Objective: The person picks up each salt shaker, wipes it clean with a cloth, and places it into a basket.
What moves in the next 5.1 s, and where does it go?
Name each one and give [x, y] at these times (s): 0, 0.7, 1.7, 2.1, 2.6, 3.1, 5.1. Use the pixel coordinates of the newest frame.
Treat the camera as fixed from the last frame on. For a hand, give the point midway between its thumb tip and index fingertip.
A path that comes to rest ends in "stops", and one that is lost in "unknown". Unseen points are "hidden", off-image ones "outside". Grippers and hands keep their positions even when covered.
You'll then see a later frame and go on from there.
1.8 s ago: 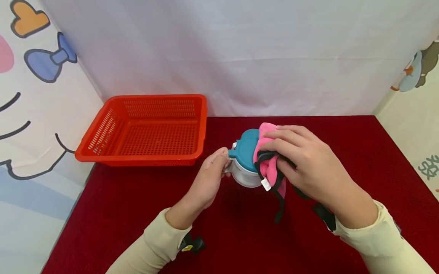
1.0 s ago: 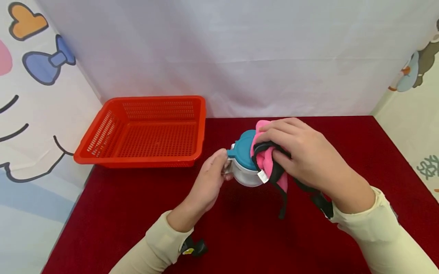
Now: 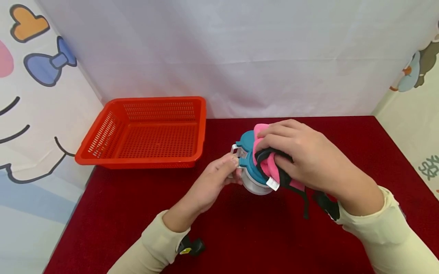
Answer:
salt shaker with teal lid: [257, 173] [261, 168] [225, 148] [189, 124] [176, 121] [180, 133] [175, 138]
pink and dark gray cloth: [272, 159] [284, 156] [304, 173] [316, 176] [317, 178] [316, 175] [312, 164]
left hand: [235, 166] [236, 169] [196, 153] [167, 132] [159, 124] [166, 134] [158, 126]
right hand: [262, 152] [271, 147] [302, 167] [316, 170] [316, 171] [316, 169] [315, 154]

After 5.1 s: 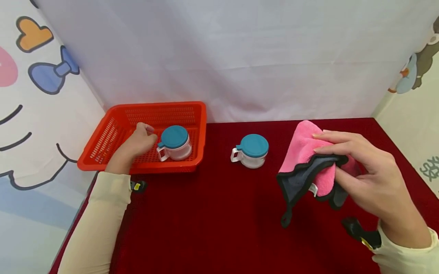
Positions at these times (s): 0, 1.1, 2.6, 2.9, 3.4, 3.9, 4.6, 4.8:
salt shaker with teal lid: [254, 151] [254, 151] [262, 151] [259, 150] [259, 154] [264, 158] [260, 160] [255, 157]
pink and dark gray cloth: [311, 165] [321, 164] [330, 173] [320, 176] [295, 183] [300, 165] [295, 169] [282, 186]
left hand: [159, 130] [231, 145] [233, 154] [227, 153] [226, 154] [230, 159] [226, 158] [222, 156]
right hand: [314, 156] [323, 156] [323, 164] [317, 166] [295, 170] [297, 153] [291, 159] [280, 169]

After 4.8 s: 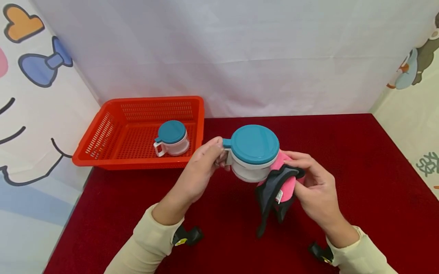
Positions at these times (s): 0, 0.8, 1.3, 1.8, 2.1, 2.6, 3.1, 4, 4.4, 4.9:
salt shaker with teal lid: [254, 153] [252, 149] [254, 146] [257, 152] [257, 146] [255, 146] [253, 144] [252, 143] [254, 144] [251, 143]
pink and dark gray cloth: [281, 183] [274, 181] [282, 167] [287, 162] [281, 163] [286, 165] [275, 162] [273, 161] [278, 150] [272, 158]
left hand: [220, 152] [219, 150] [222, 150] [226, 157] [227, 154] stops
right hand: [279, 165] [273, 169] [276, 162] [281, 156] [270, 172] [278, 154] [266, 171] [261, 171] [266, 159] [257, 169]

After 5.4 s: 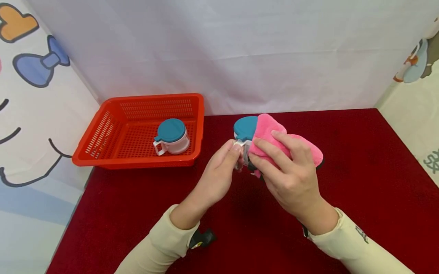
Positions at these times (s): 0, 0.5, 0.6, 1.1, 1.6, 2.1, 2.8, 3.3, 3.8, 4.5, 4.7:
salt shaker with teal lid: [248, 139] [250, 139] [250, 138] [250, 140] [250, 139] [255, 143] [251, 146] [255, 149] [251, 152] [257, 163] [254, 166]
pink and dark gray cloth: [278, 142] [277, 157] [279, 155] [278, 157] [270, 161] [283, 159] [278, 163] [288, 160] [282, 178] [296, 180] [292, 185]
left hand: [237, 151] [237, 152] [237, 150] [238, 153] [231, 150] [228, 156] [226, 151] [220, 154] [214, 156] [220, 163] [218, 164]
right hand: [249, 156] [248, 170] [248, 168] [249, 168] [253, 171] [276, 153] [270, 167] [284, 154] [276, 163] [286, 164] [282, 167]

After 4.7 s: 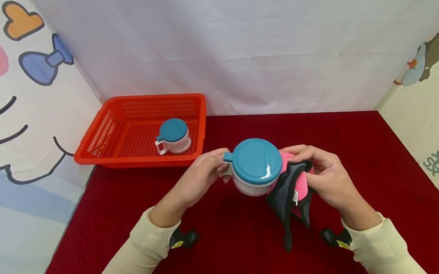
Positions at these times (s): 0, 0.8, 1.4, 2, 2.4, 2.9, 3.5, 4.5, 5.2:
salt shaker with teal lid: [256, 166] [273, 198] [279, 205] [284, 215] [281, 209] [279, 198] [272, 167] [278, 187] [268, 177]
pink and dark gray cloth: [293, 185] [305, 184] [302, 184] [304, 188] [300, 185] [309, 178] [302, 190] [312, 175] [286, 163]
left hand: [220, 164] [237, 186] [244, 190] [253, 195] [253, 193] [248, 184] [237, 166] [245, 178] [250, 172]
right hand: [283, 167] [289, 169] [278, 170] [276, 177] [276, 178] [289, 167] [292, 163] [295, 156] [269, 162]

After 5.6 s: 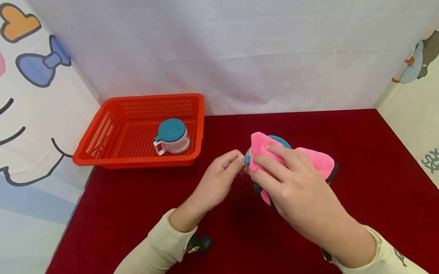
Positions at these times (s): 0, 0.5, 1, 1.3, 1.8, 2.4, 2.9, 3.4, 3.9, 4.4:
salt shaker with teal lid: [268, 158] [260, 149] [261, 159] [263, 170] [263, 177] [265, 158] [259, 151] [265, 165] [260, 168] [254, 166]
pink and dark gray cloth: [281, 164] [284, 159] [297, 168] [300, 170] [279, 163] [278, 163] [290, 163] [305, 167] [277, 155] [271, 163]
left hand: [242, 163] [231, 159] [231, 167] [237, 174] [242, 177] [238, 165] [230, 161] [234, 171] [239, 171] [234, 169]
right hand: [256, 176] [271, 171] [290, 152] [284, 151] [266, 158] [258, 175] [284, 157] [289, 148] [266, 156] [264, 170]

